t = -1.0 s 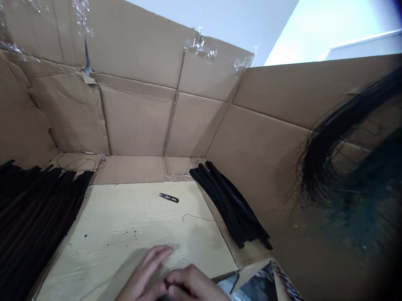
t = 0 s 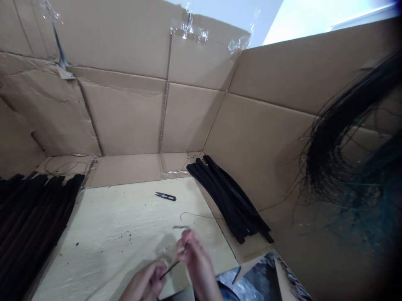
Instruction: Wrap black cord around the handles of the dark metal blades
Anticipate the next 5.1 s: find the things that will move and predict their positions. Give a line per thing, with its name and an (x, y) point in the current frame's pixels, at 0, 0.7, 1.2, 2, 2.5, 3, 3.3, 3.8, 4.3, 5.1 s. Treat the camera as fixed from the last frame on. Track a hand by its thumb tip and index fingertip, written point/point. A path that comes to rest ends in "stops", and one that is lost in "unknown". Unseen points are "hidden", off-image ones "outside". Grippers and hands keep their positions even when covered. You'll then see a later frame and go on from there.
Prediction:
dark metal blade: hidden hidden (172, 224) (124, 227) (122, 231) (75, 280) (135, 254) (117, 246) (124, 249) (136, 245)
black cord: (171, 268) (241, 249) (160, 225) (156, 295) (177, 264) (167, 256) (168, 255) (178, 248) (169, 266) (171, 275)
right hand: (193, 226)/(186, 238) (212, 188)/(215, 192) (172, 220)/(170, 232) (161, 275)/(163, 286) (154, 239)/(158, 248) (162, 220)/(162, 227) (151, 199)/(152, 205) (159, 194)/(158, 199) (144, 211)/(145, 221) (145, 218)/(147, 226)

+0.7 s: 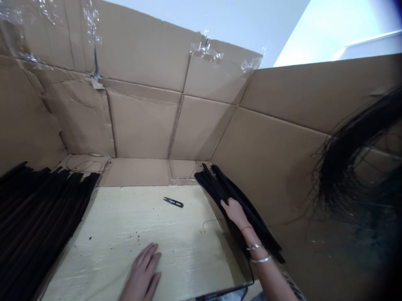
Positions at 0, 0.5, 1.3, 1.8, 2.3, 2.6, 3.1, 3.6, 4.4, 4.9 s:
dark metal blade: hidden (184, 228) (142, 225) (142, 228) (107, 264) (150, 252) (136, 241) (143, 244) (154, 242) (152, 259)
black cord: (250, 266) (173, 228) (172, 291) (192, 265) (182, 256) (181, 257) (195, 248) (187, 264) (187, 273) (176, 275)
left hand: (158, 271)/(164, 255) (160, 213)/(165, 205) (146, 205)/(155, 206) (142, 207)/(157, 199) (133, 250)/(132, 244) (147, 229)/(159, 217) (148, 212)/(153, 206) (155, 219)/(160, 209) (160, 221)/(168, 229) (159, 237)/(167, 259)
right hand: (220, 199)/(223, 203) (185, 225)/(181, 237) (177, 273)/(178, 285) (171, 239)/(173, 248) (178, 221)/(178, 228) (166, 202)/(166, 208) (178, 196)/(176, 201) (164, 210)/(164, 220) (164, 217)/(166, 225) (164, 235)/(168, 237)

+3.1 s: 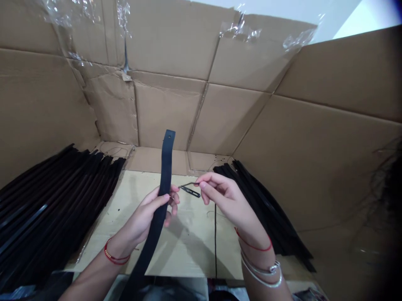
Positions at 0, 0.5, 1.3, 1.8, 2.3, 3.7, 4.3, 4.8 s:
dark metal blade: (160, 216) (166, 219) (175, 219) (174, 232) (156, 268) (141, 196) (180, 174) (191, 198)
black cord: (215, 230) (207, 241) (206, 250) (195, 249) (209, 232) (175, 222) (196, 188) (203, 183)
left hand: (170, 193)/(174, 189) (177, 199)/(181, 193) (181, 202)/(188, 211) (180, 215)/(187, 236) (162, 265)/(164, 275) (150, 176)/(151, 172) (176, 177)/(186, 173) (192, 196)/(193, 206)
right hand: (200, 181)/(198, 186) (186, 192)/(186, 201) (185, 199)/(187, 206) (185, 214)/(188, 217) (191, 235)/(196, 240) (167, 191)/(180, 205) (182, 171)/(196, 177) (189, 178)/(202, 178)

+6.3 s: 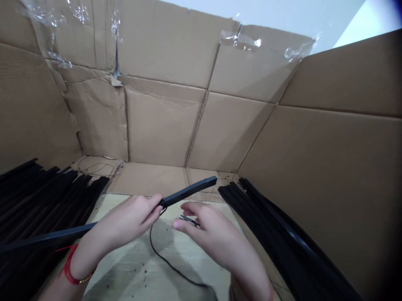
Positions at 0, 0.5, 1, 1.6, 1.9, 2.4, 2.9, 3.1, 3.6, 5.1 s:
dark metal blade: (126, 217) (107, 232) (118, 239) (153, 198) (148, 193) (149, 206) (146, 206) (155, 208) (159, 204) (161, 207)
black cord: (166, 261) (174, 247) (176, 247) (180, 239) (180, 244) (170, 248) (178, 266) (184, 268) (183, 255) (194, 251)
left hand: (162, 206)/(154, 215) (163, 207)/(161, 212) (160, 211)/(168, 194) (160, 192)/(158, 183) (152, 182)/(152, 179) (150, 189)/(171, 185) (139, 183)/(175, 193) (153, 187)/(183, 224) (153, 186)/(183, 190) (159, 190)/(184, 186)
right hand: (175, 217)/(181, 216) (172, 203)/(170, 205) (171, 196)/(175, 205) (166, 195)/(173, 216) (166, 198)/(171, 216) (161, 199)/(176, 224) (152, 199)/(154, 207) (161, 201)/(154, 206) (163, 201)/(164, 208) (173, 202)/(168, 200)

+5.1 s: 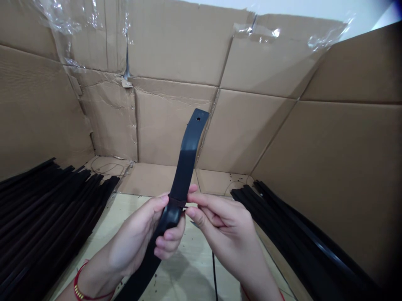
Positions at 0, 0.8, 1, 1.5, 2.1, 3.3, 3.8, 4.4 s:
dark metal blade: (174, 211) (176, 211) (173, 199) (176, 193) (179, 193) (178, 203) (175, 198) (181, 207)
black cord: (214, 263) (211, 260) (206, 259) (209, 265) (208, 265) (203, 257) (208, 260) (209, 258)
left hand: (171, 192)/(198, 189) (174, 189)/(180, 200) (173, 186)/(168, 194) (180, 197)/(175, 200) (179, 197)/(177, 210) (188, 201)/(177, 198) (176, 193)/(174, 204) (181, 192)/(192, 208)
right hand: (186, 205)/(181, 203) (190, 197)/(186, 200) (189, 190)/(184, 194) (188, 194)/(185, 198) (189, 193)/(186, 196) (184, 190)/(179, 186) (184, 192)/(184, 199) (186, 194)/(181, 186)

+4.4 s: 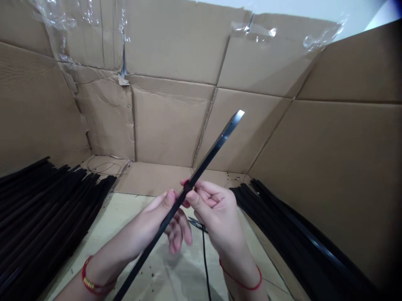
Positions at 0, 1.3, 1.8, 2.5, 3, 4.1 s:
dark metal blade: (177, 205) (171, 210) (177, 195) (173, 206) (173, 198) (171, 207)
left hand: (178, 189)/(188, 205) (180, 204)/(171, 232) (183, 200)/(181, 190) (172, 193)/(182, 197) (186, 199)/(182, 199) (170, 189)/(180, 217)
right hand: (183, 191)/(178, 184) (177, 200)/(174, 194) (181, 186)/(176, 182) (182, 195)/(172, 181) (181, 187)/(180, 180) (180, 192)/(178, 199)

